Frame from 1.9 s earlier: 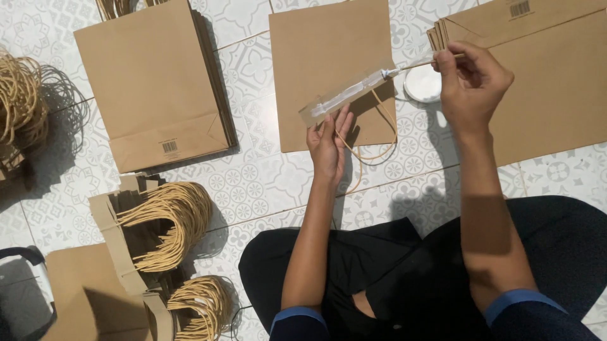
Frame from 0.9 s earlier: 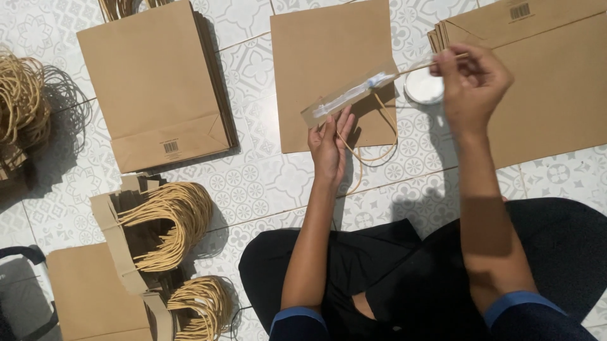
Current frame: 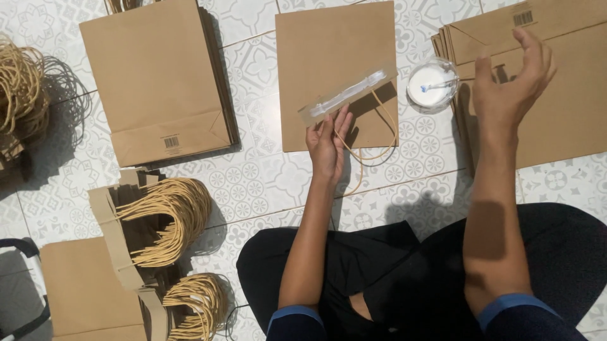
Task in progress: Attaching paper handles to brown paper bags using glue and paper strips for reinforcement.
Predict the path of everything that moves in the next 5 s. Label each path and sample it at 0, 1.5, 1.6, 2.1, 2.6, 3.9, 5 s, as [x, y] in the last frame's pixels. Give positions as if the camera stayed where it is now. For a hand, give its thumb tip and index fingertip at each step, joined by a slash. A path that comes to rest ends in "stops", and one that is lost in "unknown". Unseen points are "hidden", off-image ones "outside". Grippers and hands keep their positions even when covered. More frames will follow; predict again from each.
brown paper bag: [337, 76] [337, 76] [337, 76] [353, 84] [333, 70] [302, 87] [308, 83]
twisted paper handle with reinforcement strip: [358, 116] [421, 83] [424, 81] [430, 78] [430, 75] [357, 137] [356, 141]
left hand: [326, 118]/[329, 111] [334, 167]/[340, 155] [338, 171]/[342, 163] [344, 175]/[343, 165] [304, 128]/[313, 114] [309, 134]/[305, 124] [321, 138]/[315, 119]
right hand: [482, 60]/[508, 36] [410, 80]/[404, 79] [411, 78]/[405, 78] [416, 76]/[408, 78] [413, 72]/[409, 73] [334, 152]/[336, 155] [335, 152]/[341, 147]

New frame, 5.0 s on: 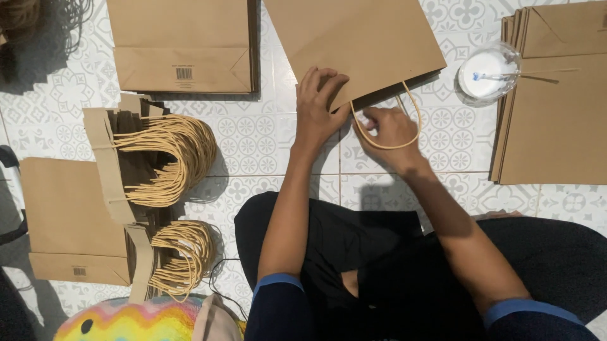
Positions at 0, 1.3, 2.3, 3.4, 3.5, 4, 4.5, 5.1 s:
brown paper bag: [353, 34] [356, 36] [354, 37] [362, 31] [362, 31] [362, 31] [372, 50] [388, 56]
twisted paper handle with reinforcement strip: [387, 116] [371, 119] [372, 119] [380, 128] stops
left hand: [347, 104]/[347, 81] [336, 97]/[330, 72] [332, 117]/[340, 87] [337, 102]/[341, 85] [341, 101]/[346, 81] [346, 125]/[358, 103] [345, 135]/[346, 107] [356, 124]/[356, 99]
right hand: [359, 123]/[366, 119] [396, 111]/[405, 124] [404, 103]/[407, 108] [411, 85]/[415, 86] [399, 89]/[404, 86] [354, 132]/[361, 103] [350, 137]/[359, 103] [358, 132]/[362, 100]

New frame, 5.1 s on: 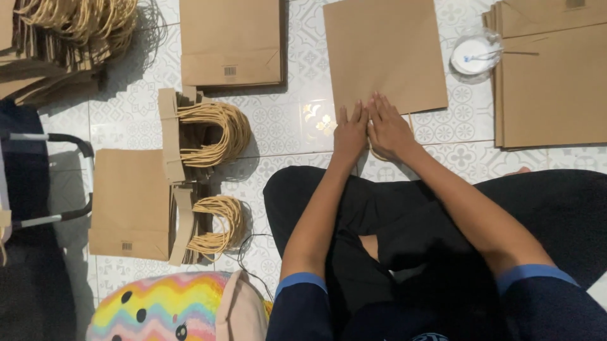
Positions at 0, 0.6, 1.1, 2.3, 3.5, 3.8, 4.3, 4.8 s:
left hand: [367, 127]/[367, 106] [357, 125]/[351, 109] [354, 123]/[356, 98] [350, 127]/[361, 104] [357, 114]/[361, 92] [356, 109]/[358, 95] [351, 119]/[360, 92] [353, 121]/[361, 93]
right hand: [369, 126]/[371, 102] [385, 122]/[391, 103] [383, 118]/[386, 105] [371, 121]/[366, 100] [376, 117]/[364, 100] [376, 118]/[364, 99] [376, 119]/[364, 101] [366, 119]/[363, 93]

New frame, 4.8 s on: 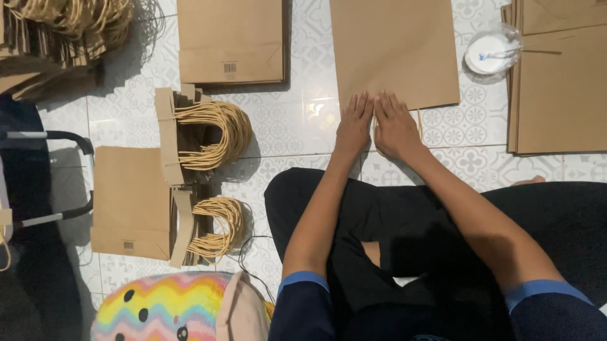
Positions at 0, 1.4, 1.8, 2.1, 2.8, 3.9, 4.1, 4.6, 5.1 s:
brown paper bag: [395, 45] [395, 38] [392, 47] [385, 56] [376, 62] [377, 65] [375, 62] [367, 63] [368, 60]
left hand: [364, 126]/[374, 97] [363, 122]/[375, 97] [367, 123]/[373, 97] [388, 124]/[399, 99] [389, 130]/[397, 104] [387, 134]/[397, 109] [389, 135]/[398, 108] [357, 127]/[350, 111] [327, 101]/[314, 92]
right hand: [379, 125]/[376, 98] [387, 120]/[381, 95] [426, 111]/[415, 96] [409, 127]/[393, 110] [408, 131]/[404, 103] [409, 124]/[401, 100] [408, 124]/[402, 98] [425, 124]/[417, 107] [431, 87]/[446, 75]

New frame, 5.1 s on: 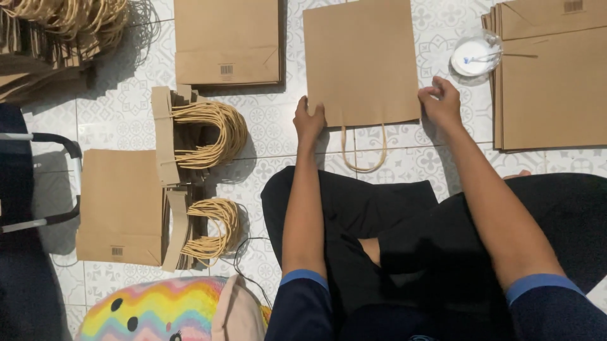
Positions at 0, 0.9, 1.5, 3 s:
brown paper bag: [361, 63] [379, 36] [376, 47] [248, 44]
left hand: [321, 104]/[307, 96] [315, 65]/[316, 52] [319, 68]/[299, 45] [255, 97]/[243, 94]
right hand: [420, 91]/[434, 79] [446, 48]/[450, 29] [460, 35]/[461, 5] [280, 21]/outside

